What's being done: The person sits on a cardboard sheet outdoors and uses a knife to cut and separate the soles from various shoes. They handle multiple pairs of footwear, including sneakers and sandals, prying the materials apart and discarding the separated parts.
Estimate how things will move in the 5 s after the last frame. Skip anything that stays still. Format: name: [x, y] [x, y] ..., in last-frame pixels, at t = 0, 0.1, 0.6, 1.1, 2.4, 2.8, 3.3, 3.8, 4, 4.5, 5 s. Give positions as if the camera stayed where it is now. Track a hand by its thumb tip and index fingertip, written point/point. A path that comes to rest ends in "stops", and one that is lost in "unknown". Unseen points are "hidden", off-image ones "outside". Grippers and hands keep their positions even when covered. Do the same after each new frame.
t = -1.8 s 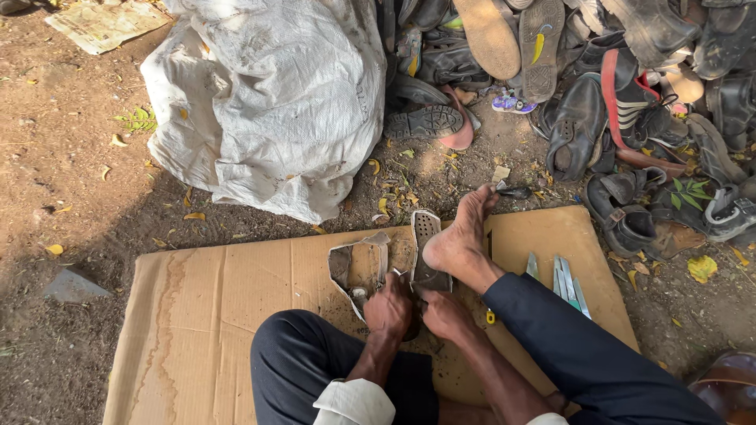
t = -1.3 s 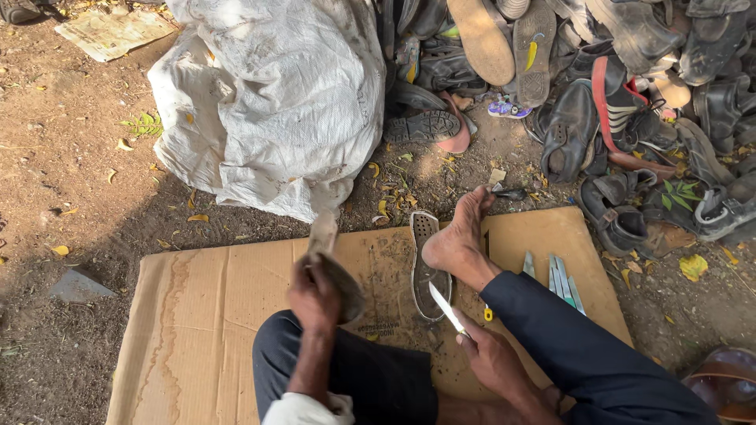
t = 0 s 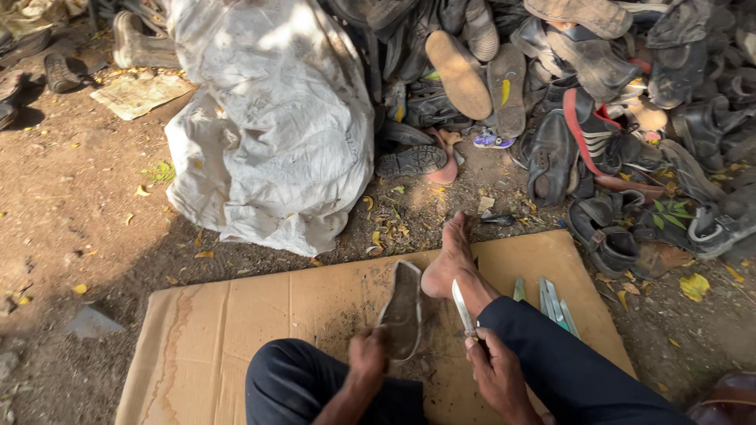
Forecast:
yellow-handled knife: [467, 321] [466, 325] [455, 327] [431, 159] [437, 226] [433, 302] [445, 377] [405, 380] [414, 379] [420, 353] [391, 320]
white-edged sandal sole: [402, 312] [358, 319] hidden hidden hidden hidden hidden hidden hidden hidden hidden
small black lace-up shoe (upper): [412, 161] [412, 161] [412, 161] [412, 161] [399, 223] [375, 297] [381, 306] [395, 296] [393, 293] [404, 308] [403, 303]
left hand: [379, 326]/[387, 332] [329, 321]/[337, 319] [326, 254]/[325, 248] [413, 278]/[409, 271] [367, 249]/[348, 243] [334, 270]/[335, 279] [347, 315]/[348, 297] [372, 318]/[370, 306] [382, 316]/[379, 307] [388, 334]/[388, 325] [392, 341]/[395, 326]
right hand: [468, 344]/[466, 341] [467, 344]/[465, 341] [444, 339]/[447, 334] [430, 172]/[434, 157] [420, 243]/[435, 233] [417, 298]/[428, 298] [415, 277]/[461, 241] [419, 261]/[469, 217] [411, 257]/[465, 238] [423, 255]/[474, 216] [436, 212]/[465, 234]

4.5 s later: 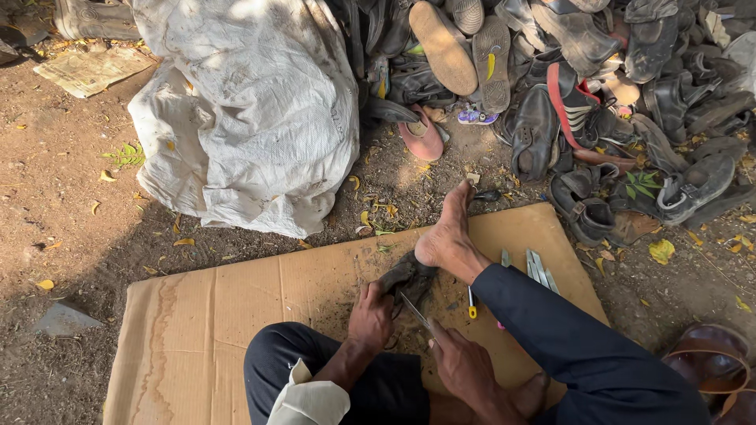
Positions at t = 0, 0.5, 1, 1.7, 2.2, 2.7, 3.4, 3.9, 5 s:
yellow-handled knife: [425, 323] [396, 294] [405, 306] [412, 312] [406, 300] [431, 326] [424, 314] [417, 331] [456, 346]
small black lace-up shoe (upper): [404, 283] [403, 278] [401, 281] [404, 281] [403, 280] [407, 273] [409, 279] [410, 282] [442, 290]
left hand: [389, 310]/[388, 302] [395, 315]/[396, 301] [393, 308]/[391, 305] [389, 303]/[387, 298] [392, 309]/[392, 302] [393, 312]/[394, 300] [400, 302]/[394, 300] [403, 302]/[400, 304] [439, 312]/[440, 307]
right hand: [422, 229]/[468, 189] [435, 186]/[460, 207] [428, 191]/[465, 199] [438, 181]/[468, 193] [435, 185]/[468, 197] [437, 184]/[470, 193] [454, 176]/[471, 195] [445, 179]/[469, 196] [465, 170]/[468, 180]

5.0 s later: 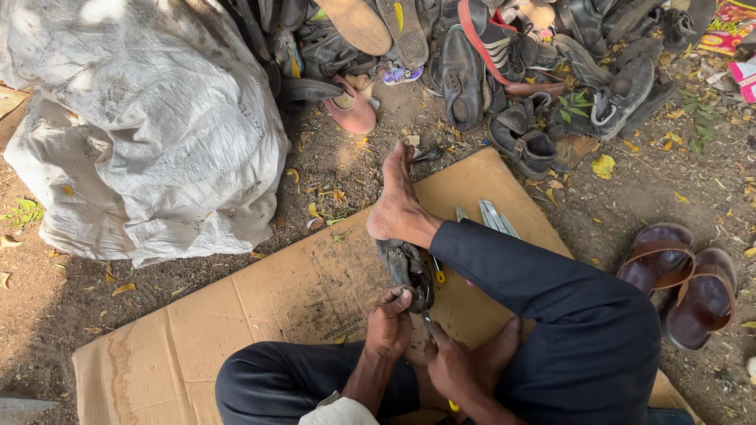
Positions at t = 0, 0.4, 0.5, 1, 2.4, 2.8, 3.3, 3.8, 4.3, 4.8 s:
yellow-handled knife: [430, 331] [425, 331] [425, 338] [423, 329] [408, 277] [407, 284] [395, 267] [392, 263] [389, 302] [397, 319]
small black lace-up shoe (upper): [408, 274] [409, 270] [411, 277] [416, 276] [350, 286] [350, 289] [350, 289] [348, 281] [362, 278] [368, 274]
left hand: [408, 297]/[409, 291] [401, 285]/[405, 280] [401, 286]/[406, 281] [401, 318]/[419, 290] [396, 263]/[388, 261] [397, 266]/[389, 264] [379, 253]/[375, 256] stops
right hand: [399, 147]/[408, 154] [376, 169]/[401, 141] [379, 163]/[408, 156] [405, 144]/[417, 167] [362, 201]/[406, 166] [377, 208]/[394, 153] [379, 226]/[397, 172] [371, 230]/[398, 169] [375, 230]/[404, 172] [378, 235]/[405, 175]

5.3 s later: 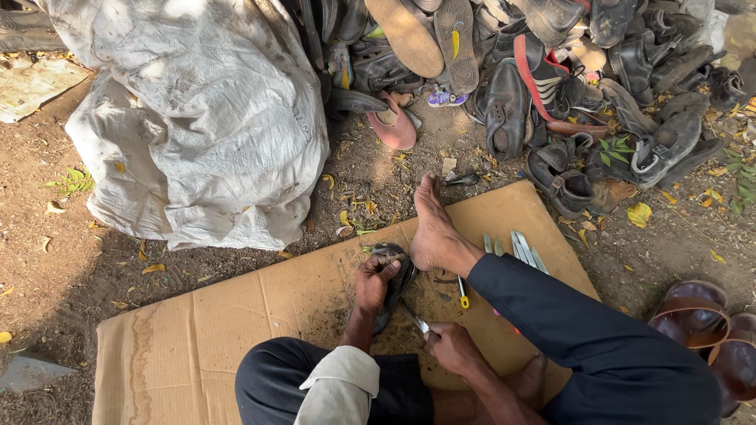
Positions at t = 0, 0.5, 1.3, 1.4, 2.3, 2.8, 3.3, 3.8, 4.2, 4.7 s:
yellow-handled knife: [422, 325] [420, 328] [434, 324] [435, 327] [413, 314] [413, 338] [426, 326] [421, 320] [416, 323] [422, 332]
small black lace-up shoe (upper): [391, 283] [392, 285] [388, 282] [393, 278] [383, 292] [379, 293] [395, 266] [396, 274] [397, 279] [398, 283]
left hand: [398, 263]/[397, 264] [399, 263]/[398, 264] [413, 271]/[402, 265] [410, 277]/[401, 269] [390, 272]/[391, 267] [384, 266]/[386, 260] [412, 286]/[389, 271] [406, 283]/[382, 275] [399, 279]/[382, 277] [393, 276]/[381, 275]
right hand: [413, 250]/[442, 182] [402, 247]/[441, 190] [391, 250]/[443, 177] [403, 205]/[449, 188] [450, 170]/[456, 186] [433, 176]/[457, 183] [396, 239]/[454, 178] [397, 204]/[460, 182] [419, 184]/[459, 200] [424, 182]/[460, 193]

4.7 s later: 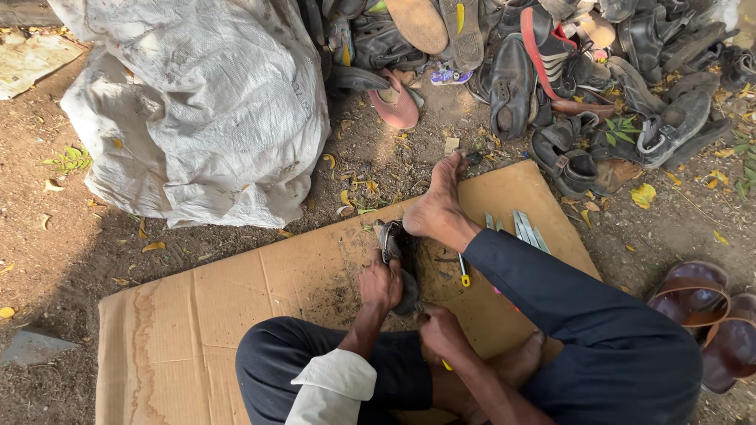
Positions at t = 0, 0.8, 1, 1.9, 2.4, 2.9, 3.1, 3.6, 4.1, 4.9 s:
yellow-handled knife: [422, 314] [424, 326] [421, 336] [406, 333] [396, 254] [404, 265] [395, 257] [406, 294] [410, 311] [453, 322]
small black lace-up shoe (upper): [398, 266] [398, 274] [390, 279] [371, 288] [385, 299] [386, 298] [385, 299] [372, 298] [368, 300] [359, 289]
left hand: [393, 259]/[381, 258] [381, 259]/[392, 265] [373, 263]/[386, 264] [386, 251]/[371, 247] [386, 257]/[378, 259] [387, 260]/[381, 266] [387, 261]/[381, 267] [382, 263]/[377, 264] [380, 271]/[375, 266] [387, 265]/[374, 257]
right hand: [424, 162]/[462, 173] [426, 149]/[459, 172] [434, 148]/[460, 171] [456, 154]/[460, 172] [456, 154]/[459, 168] [460, 148]/[462, 161] [463, 156]/[458, 170] [466, 156]/[467, 168] [465, 156]/[463, 167] [452, 158]/[461, 168]

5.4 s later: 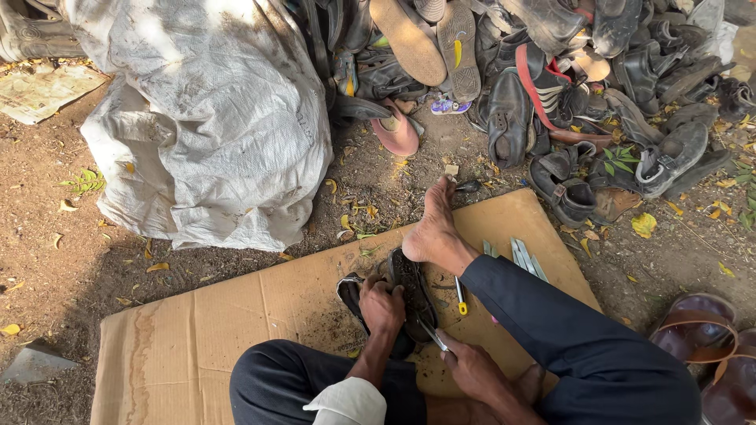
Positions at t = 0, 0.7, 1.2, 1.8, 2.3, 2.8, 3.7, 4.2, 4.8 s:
yellow-handled knife: [438, 341] [449, 324] [437, 321] [454, 304] [441, 304] [442, 299] [435, 303] [508, 152] [497, 155]
small black lace-up shoe (upper): [366, 312] [303, 280] hidden hidden hidden hidden hidden hidden hidden
black shoe sole: [413, 295] [413, 295] [413, 295] [395, 300] [397, 300] [397, 300] hidden hidden hidden
dusty black leather shoe: [509, 118] [509, 118] [509, 118] [509, 118] [509, 118] [509, 118] [509, 118] [509, 118] [462, 130]
left hand: [400, 288]/[392, 289] [288, 263]/[285, 262] [134, 386]/[129, 382] [381, 300]/[365, 284] [273, 289]/[276, 281] [363, 334]/[366, 295] [283, 246]/[277, 249] [377, 260]/[370, 246] [377, 250]/[370, 245]
right hand: [422, 177]/[449, 198] [406, 215]/[445, 195] [423, 326]/[438, 304] [447, 320]/[457, 314] [436, 320]/[444, 311] [436, 316]/[447, 312] [429, 321]/[437, 314] [494, 162]/[509, 164] [478, 174]/[485, 173]

